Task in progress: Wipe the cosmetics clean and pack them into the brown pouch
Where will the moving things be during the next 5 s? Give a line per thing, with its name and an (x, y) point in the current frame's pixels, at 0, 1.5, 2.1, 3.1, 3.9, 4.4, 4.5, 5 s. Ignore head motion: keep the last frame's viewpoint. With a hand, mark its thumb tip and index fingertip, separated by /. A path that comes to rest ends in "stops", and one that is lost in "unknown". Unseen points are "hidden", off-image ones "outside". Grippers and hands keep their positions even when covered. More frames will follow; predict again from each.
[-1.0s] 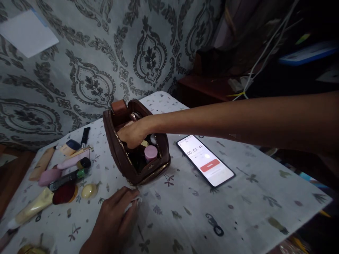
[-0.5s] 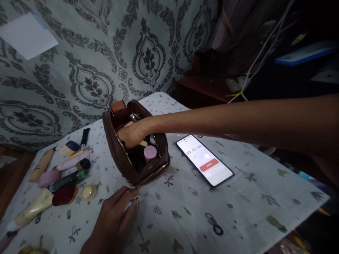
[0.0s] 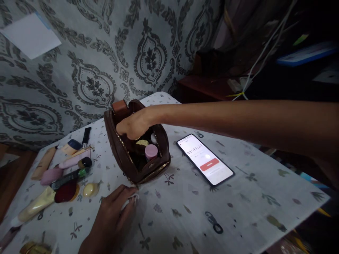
dark green bottle: (68, 179) (68, 179) (68, 179) (68, 179) (77, 175) (76, 177) (74, 177) (85, 199)
white wipe: (130, 202) (64, 227) (51, 230) hidden hidden hidden hidden hidden
left hand: (132, 199)/(138, 191) (67, 224)/(76, 213) (53, 226)/(63, 215) (50, 194)/(63, 178) (56, 188)/(68, 174) (53, 190)/(68, 175) (53, 190)/(66, 175) (59, 212)/(72, 196)
right hand: (131, 134)/(132, 140) (91, 228)/(91, 225) (90, 230)/(93, 226) (86, 233)/(92, 228) (90, 232)/(92, 229) (93, 231)/(92, 230) (92, 232)/(92, 231) (84, 221)/(95, 200)

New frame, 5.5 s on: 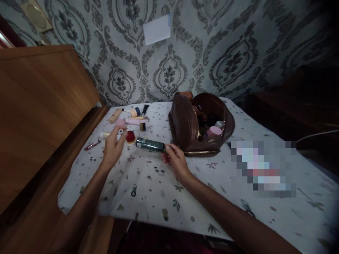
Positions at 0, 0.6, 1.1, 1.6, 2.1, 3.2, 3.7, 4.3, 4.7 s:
dark green bottle: (150, 145) (157, 159) (151, 160) (151, 165) (144, 164) (139, 175) (148, 165) (145, 168) (146, 167)
white wipe: hidden hidden hidden hidden hidden (134, 170) (153, 162) (146, 165) (150, 163)
left hand: (127, 132)/(128, 130) (147, 151)/(147, 157) (138, 152)/(141, 148) (147, 152)/(149, 159) (140, 153)/(142, 163) (145, 185)/(148, 173) (164, 174)/(161, 141) (159, 174)/(154, 153) (160, 168)/(153, 146)
right hand: (164, 145)/(163, 147) (157, 160)/(153, 156) (155, 159)/(157, 157) (152, 163)/(153, 160) (152, 160)/(154, 154) (154, 162)/(149, 158) (150, 161)/(158, 161) (158, 161)/(157, 151) (152, 158)/(163, 157)

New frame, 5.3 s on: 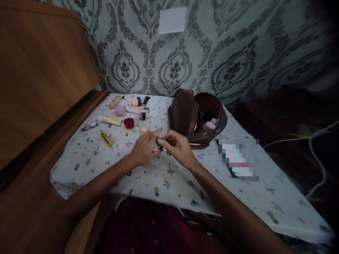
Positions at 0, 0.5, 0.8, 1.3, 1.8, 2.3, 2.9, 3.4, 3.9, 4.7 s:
dark green bottle: (160, 143) (162, 141) (181, 138) (261, 87) (213, 99) (199, 105) (197, 109) stops
left hand: (161, 148)/(161, 130) (161, 147)/(163, 130) (170, 150)/(171, 133) (194, 136)/(201, 119) (187, 132)/(193, 127) (184, 131)/(194, 126) (182, 132)/(193, 127) (185, 131)/(194, 126) (184, 132)/(194, 126) (184, 135)/(198, 125)
right hand: (158, 141)/(163, 142) (158, 143)/(165, 142) (204, 126)/(206, 132) (292, 65)/(295, 78) (212, 88)/(217, 92) (198, 99)/(199, 100) (197, 108)/(196, 108) (199, 106)/(195, 108) (199, 108)/(200, 105) (200, 106)/(198, 104)

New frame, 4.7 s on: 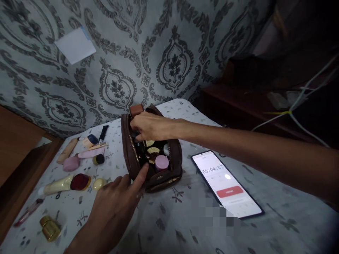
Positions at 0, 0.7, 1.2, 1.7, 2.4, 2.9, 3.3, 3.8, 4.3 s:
pink tube with silver cap: (91, 153) (91, 153) (92, 152) (97, 151) (117, 198) (103, 205) (113, 205) (109, 206) (99, 216)
white wipe: hidden (107, 179) hidden hidden (89, 217) (113, 230) (81, 212) (76, 211) (102, 235)
left hand: (134, 187)/(146, 165) (110, 173)/(110, 158) (73, 157)/(78, 151) (83, 160)/(90, 152) (85, 217)/(90, 205) (114, 227)/(115, 209) (85, 205)/(87, 206) (78, 206)/(83, 209) (101, 221)/(103, 218)
right hand: (137, 139)/(136, 135) (140, 122)/(142, 130) (136, 188)/(147, 197) (107, 244)/outside (91, 218)/(99, 205) (105, 234)/(101, 221) (99, 234)/(103, 224) (96, 240)/(98, 228) outside

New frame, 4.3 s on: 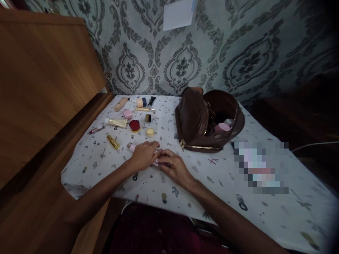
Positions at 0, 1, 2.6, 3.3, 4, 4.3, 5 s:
pink tube with silver cap: (143, 152) (145, 158) (145, 157) (148, 148) (154, 144) (146, 157) (153, 163)
white wipe: (157, 158) (134, 145) (126, 148) (133, 135) (145, 137) (154, 142) (162, 153)
left hand: (159, 149)/(157, 150) (138, 141)/(139, 142) (132, 135)/(129, 139) (126, 121)/(137, 128) (154, 123)/(151, 125) (165, 148)/(163, 144) (159, 150)/(166, 143)
right hand: (158, 163)/(152, 164) (152, 168)/(153, 158) (159, 158)/(162, 166) (159, 159)/(163, 165) (157, 165)/(157, 169) (164, 155)/(163, 143) (162, 158)/(161, 152)

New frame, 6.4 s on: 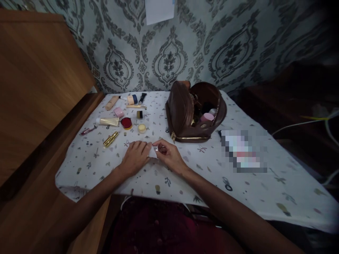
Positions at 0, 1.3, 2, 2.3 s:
pink tube with silver cap: (158, 149) (153, 150) (141, 137) (145, 134)
white wipe: (152, 152) (153, 148) (130, 139) (150, 149)
left hand: (151, 156)/(151, 144) (155, 144)/(151, 144) (111, 113)/(126, 123) (147, 128)/(150, 130)
right hand: (154, 151)/(153, 147) (157, 142)/(157, 150) (155, 144)/(154, 147) (152, 146)/(151, 144)

